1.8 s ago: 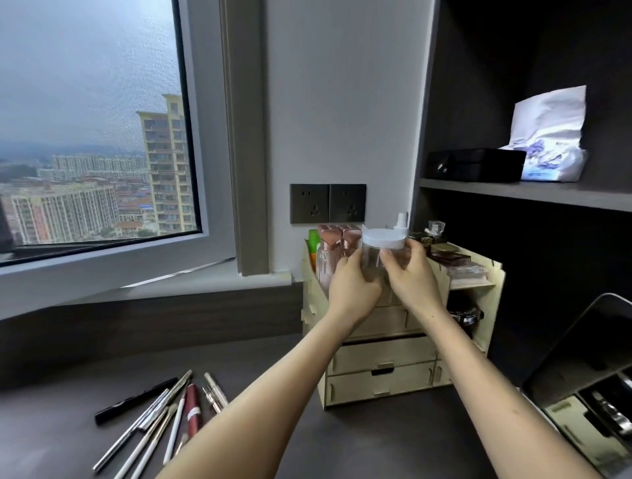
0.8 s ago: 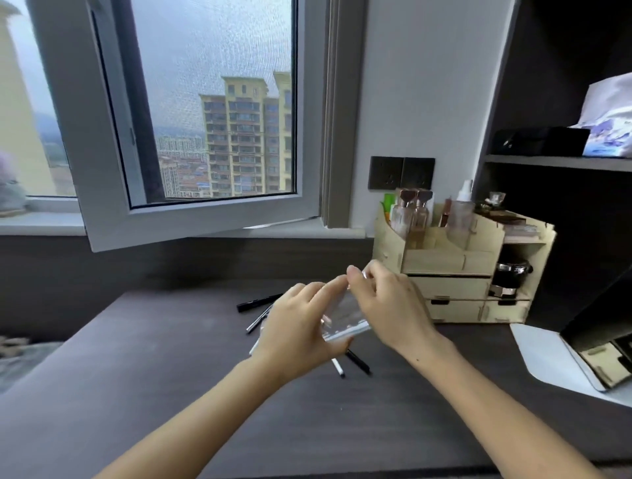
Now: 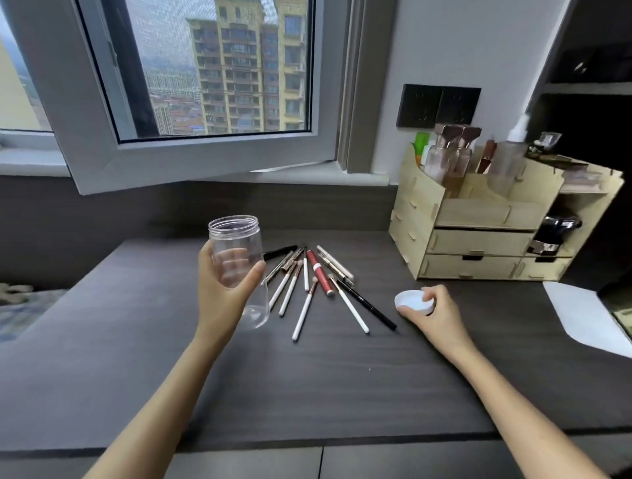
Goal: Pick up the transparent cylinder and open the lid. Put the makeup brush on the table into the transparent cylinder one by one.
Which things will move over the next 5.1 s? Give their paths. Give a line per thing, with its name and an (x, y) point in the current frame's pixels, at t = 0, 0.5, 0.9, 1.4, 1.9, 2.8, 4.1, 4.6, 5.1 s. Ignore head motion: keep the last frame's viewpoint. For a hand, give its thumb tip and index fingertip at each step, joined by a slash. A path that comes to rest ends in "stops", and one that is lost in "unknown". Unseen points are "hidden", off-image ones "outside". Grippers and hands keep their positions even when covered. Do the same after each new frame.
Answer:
transparent cylinder jar: (240, 274) (252, 288) stops
slim black makeup pen: (367, 304) (348, 289) (299, 191) (236, 249) stops
gold makeup tube with clear cap: (334, 270) (334, 270) (334, 270) (334, 270) (331, 267) (260, 225) (253, 299) stops
beige makeup pencil: (336, 262) (336, 262) (336, 262) (336, 262) (336, 262) hidden (252, 216) (243, 304) (243, 304)
red makeup tube: (319, 273) (319, 273) (319, 273) (319, 273) (319, 273) (319, 273) (319, 273) (319, 273) (323, 255)
left hand: (265, 264)/(232, 237) (277, 295)/(241, 254) (230, 260)/(222, 239) (257, 256)/(242, 221) (255, 257)/(246, 229) stops
right hand: (399, 308)/(421, 301) (361, 294)/(365, 290) (295, 194)/(306, 181) (285, 214)/(278, 235) (346, 265)/(347, 269) (248, 239)/(256, 243) (242, 223)/(245, 221) (311, 242)/(308, 248) (318, 241)/(317, 243)

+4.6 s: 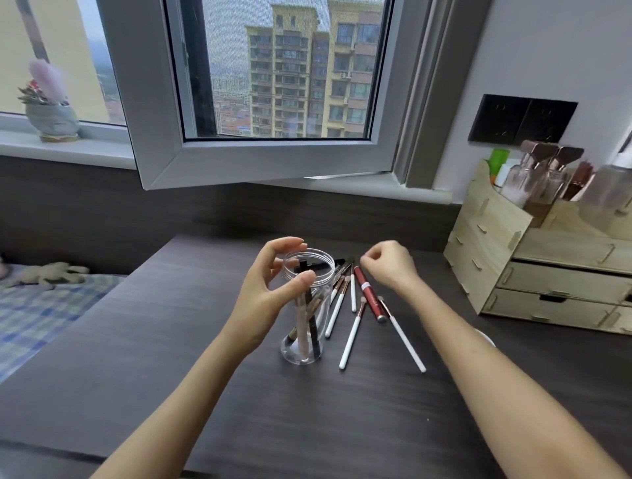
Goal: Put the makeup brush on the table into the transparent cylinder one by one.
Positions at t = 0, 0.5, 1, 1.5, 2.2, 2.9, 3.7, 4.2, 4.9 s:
red makeup tube: (369, 293) (375, 273) (320, 253) (304, 319) stops
thick black makeup stick: (327, 266) (327, 266) hidden hidden (328, 207) (316, 258) hidden hidden hidden
slim silver makeup pencil: (342, 273) (342, 273) (342, 273) (342, 273) (342, 273) hidden hidden hidden (325, 247)
right hand: (364, 259)/(360, 265) (371, 258)/(369, 261) (317, 241)/(325, 198) (331, 248)/(326, 253) (336, 212)/(330, 204) (299, 266)/(302, 266) (341, 260)/(330, 260) (346, 264)/(339, 265) (319, 245)/(315, 246)

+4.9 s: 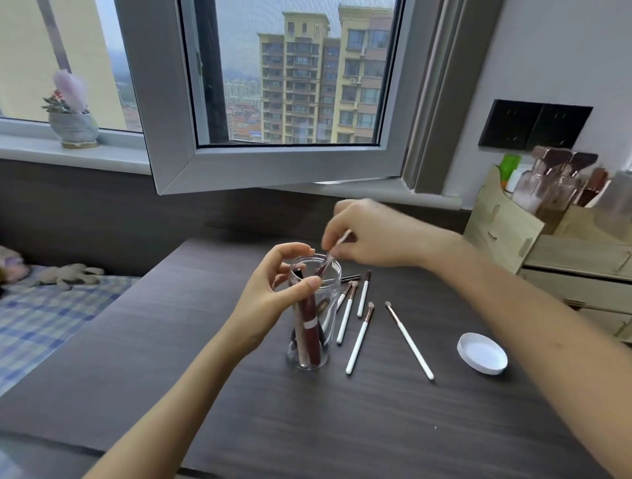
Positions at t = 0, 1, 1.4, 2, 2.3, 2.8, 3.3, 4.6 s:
long silver makeup pencil: (348, 278) (328, 256) (352, 249) (322, 299) (322, 299) hidden hidden hidden
white makeup brush: (410, 341) (410, 341) (410, 341) (410, 341) (412, 344) (374, 213) hidden hidden
white makeup brush: (359, 339) (359, 339) (359, 339) (359, 339) (359, 339) (359, 339) (359, 339) (327, 281)
right hand: (327, 250)/(322, 251) (343, 252)/(342, 254) (372, 224)/(357, 226) (374, 238)/(367, 241) (393, 315)/(394, 297) (390, 187)/(407, 149) (351, 240)/(338, 239) (321, 241)/(315, 217)

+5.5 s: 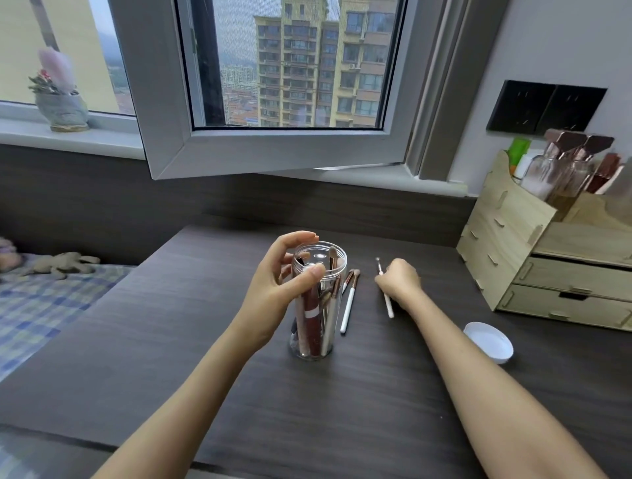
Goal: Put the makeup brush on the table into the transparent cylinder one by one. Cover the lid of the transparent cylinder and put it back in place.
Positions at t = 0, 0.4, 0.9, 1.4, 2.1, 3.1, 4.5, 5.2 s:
transparent cylinder jar: (315, 301) (317, 303) (316, 303) (316, 303) (316, 306) (318, 304) (318, 307) (347, 309)
white round lid: (489, 342) (489, 342) (489, 342) (489, 342) (489, 342) (489, 342) (489, 342) (386, 233)
white makeup brush: (385, 288) (355, 222) (324, 290) (324, 290) hidden hidden hidden hidden
white makeup brush: (350, 302) (350, 302) (350, 302) (378, 308) (333, 259) (328, 313) hidden hidden
white makeup brush: (344, 286) (344, 286) (344, 286) (344, 286) (344, 286) (372, 304) hidden hidden
left hand: (324, 269)/(319, 239) (323, 269)/(321, 239) (321, 269)/(320, 239) (323, 267)/(332, 227) (327, 268)/(326, 230) (322, 270)/(339, 256) (339, 301)/(320, 252) (369, 309)/(346, 252)
right hand: (383, 277)/(384, 280) (358, 209)/(365, 191) (362, 233)/(359, 240) (371, 288)/(375, 293) (331, 236)/(330, 232) (370, 278)/(367, 286) (442, 326)/(457, 305) (380, 242)/(401, 234)

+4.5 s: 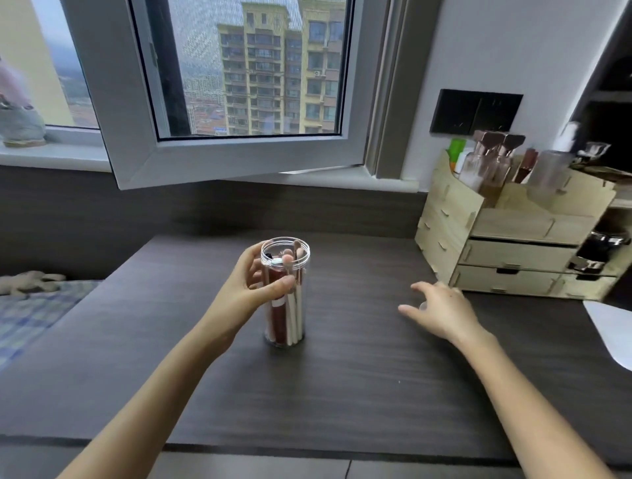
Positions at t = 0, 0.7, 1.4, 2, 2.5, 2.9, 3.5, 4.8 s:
transparent cylinder jar: (284, 293) (312, 295) (311, 300) (309, 300) (309, 301) (313, 303) (311, 305) (544, 173)
white round lid: (426, 307) (335, 222) (309, 248) (308, 248) (301, 248) (306, 254) (307, 253) (573, 127)
red makeup tube: (278, 303) (278, 303) (278, 303) (278, 303) (278, 303) (278, 303) (278, 303) (547, 157)
left hand: (301, 286)/(284, 245) (330, 293)/(308, 245) (330, 293)/(311, 261) (330, 294)/(312, 262) (331, 296)/(309, 269) (337, 296)/(309, 267) (335, 299)/(312, 269) (512, 160)/(546, 119)
right hand: (399, 306)/(412, 287) (334, 232)/(352, 224) (290, 257)/(320, 217) (296, 263)/(294, 223) (278, 264)/(293, 223) (297, 249)/(298, 228) (289, 262)/(304, 239) (509, 188)/(555, 169)

